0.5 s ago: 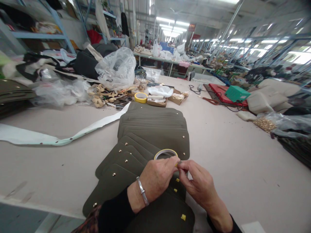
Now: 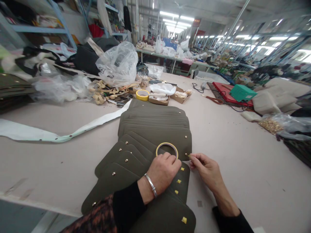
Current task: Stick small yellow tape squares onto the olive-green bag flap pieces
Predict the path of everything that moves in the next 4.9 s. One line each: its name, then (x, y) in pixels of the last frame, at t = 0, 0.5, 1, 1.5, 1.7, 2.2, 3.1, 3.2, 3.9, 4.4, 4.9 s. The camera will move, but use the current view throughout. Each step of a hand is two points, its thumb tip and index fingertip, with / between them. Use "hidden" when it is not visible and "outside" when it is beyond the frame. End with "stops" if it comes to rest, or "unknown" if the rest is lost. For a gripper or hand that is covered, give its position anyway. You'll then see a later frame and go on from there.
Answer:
small yellow tape square: (189, 155) (184, 154) (183, 160) (182, 166) stops
left hand: (179, 167)/(177, 169) (177, 165)/(175, 166) (174, 160)/(174, 162) (174, 161)/(176, 162) (176, 161)/(181, 153) (177, 165)/(179, 164) (175, 166)/(175, 169) (175, 166)/(175, 168) (174, 163)/(173, 165) (175, 163)/(181, 159) (177, 163)/(182, 154)
right hand: (191, 157)/(189, 159) (186, 154)/(185, 154) (188, 157)/(184, 156) (186, 167)/(187, 173) (190, 163)/(187, 163) (184, 167)/(179, 168) (184, 148)/(182, 150) (183, 148)/(182, 149) (183, 148)/(181, 148) (185, 166)/(182, 168) (185, 166)/(180, 161)

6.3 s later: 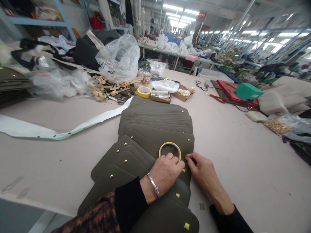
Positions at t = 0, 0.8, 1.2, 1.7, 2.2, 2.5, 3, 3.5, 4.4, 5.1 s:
thin yellow tape roll: (170, 153) (166, 150) (169, 152) (168, 154) (170, 150) (169, 151) (168, 149) (168, 146) (162, 151) (161, 151)
left hand: (180, 167)/(178, 169) (175, 161)/(176, 163) (181, 164)/(188, 149) (179, 166)/(179, 168) (179, 164)/(178, 166) (179, 165)/(178, 166) (177, 161)/(176, 164) (178, 159)/(178, 160) (175, 164)/(172, 168) (170, 164)/(170, 167)
right hand: (188, 158)/(186, 160) (188, 157)/(186, 160) (192, 164)/(186, 160) (187, 168)/(182, 169) (193, 152)/(191, 153) (189, 150)/(187, 152) (192, 154)/(188, 154) (187, 164)/(184, 168) (179, 164)/(177, 166) (183, 152)/(181, 153)

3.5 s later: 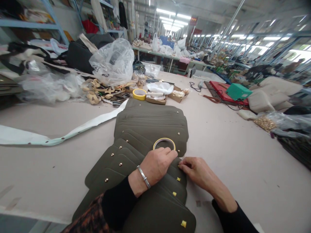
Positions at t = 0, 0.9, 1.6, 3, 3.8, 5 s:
thin yellow tape roll: (164, 148) (158, 153) (158, 153) (157, 151) (164, 149) (159, 147)
left hand: (174, 159)/(174, 160) (171, 165)/(168, 168) (167, 165)/(167, 168) (169, 163)/(174, 146) (174, 161)/(173, 166) (168, 158)/(168, 161)
right hand: (183, 164)/(181, 168) (174, 164)/(173, 167) (179, 152)/(178, 153) (181, 160)/(176, 155) (180, 157)/(179, 160) (182, 146)/(179, 147)

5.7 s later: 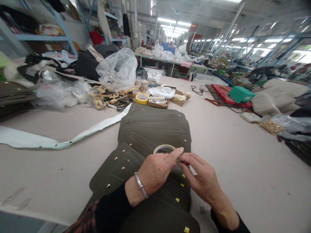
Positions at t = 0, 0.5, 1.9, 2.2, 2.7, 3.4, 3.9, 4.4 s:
small yellow tape square: hidden hidden hidden hidden (177, 158) (188, 153) hidden hidden
left hand: (176, 163)/(182, 149) (175, 165)/(176, 166) (171, 158)/(171, 160) (172, 157)/(173, 160) (178, 164)/(182, 151) (177, 162)/(176, 164) (174, 162)/(172, 164) (172, 160)/(172, 162)
right hand: (184, 164)/(178, 160) (183, 168)/(179, 170) (187, 162)/(183, 162) (186, 162)/(184, 167) (184, 165)/(178, 164) (189, 153)/(188, 155) (186, 151)/(186, 149) (186, 153)/(183, 153)

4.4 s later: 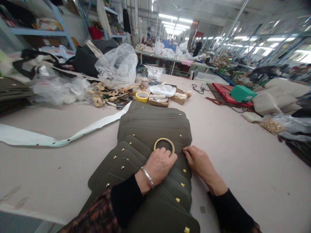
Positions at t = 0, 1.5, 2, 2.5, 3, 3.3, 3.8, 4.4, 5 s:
thin yellow tape roll: (164, 148) (159, 149) (159, 152) (158, 152) (159, 148) (161, 151) (163, 151) (162, 148) (162, 148)
left hand: (172, 160)/(171, 161) (170, 161)/(169, 163) (168, 165)/(168, 167) (166, 164)/(168, 167) (170, 159)/(177, 145) (173, 162)/(177, 149) (175, 162)/(174, 165) (171, 160)/(171, 162) (171, 160)/(170, 162)
right hand: (186, 152)/(182, 153) (184, 153)/(183, 154) (181, 154)/(180, 154) (182, 156)/(178, 157) (181, 163)/(180, 168) (180, 162)/(175, 159) (181, 163)/(179, 166) (183, 149)/(183, 151) (186, 151)/(186, 148)

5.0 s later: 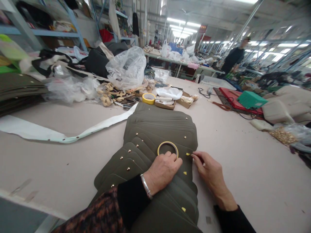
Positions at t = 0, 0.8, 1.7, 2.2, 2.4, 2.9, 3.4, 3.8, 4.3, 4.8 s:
small yellow tape square: (188, 154) (184, 169) (184, 169) (184, 169) (184, 169) (184, 169) (184, 169) hidden hidden hidden
left hand: (176, 164)/(176, 166) (181, 162)/(186, 154) (176, 165)/(177, 170) (171, 165)/(171, 168) (170, 166)/(170, 168) (170, 165)/(170, 167) (167, 160)/(176, 162) (176, 162)/(183, 148) (175, 166)/(180, 163) (179, 161)/(179, 166)
right hand: (193, 156)/(192, 153) (189, 162)/(184, 159) (184, 162)/(183, 166) (184, 157)/(183, 159) (184, 157)/(182, 159) (187, 161)/(182, 160) (186, 163)/(181, 164) (188, 163)/(182, 157) (183, 167)/(178, 168) (184, 159)/(182, 161)

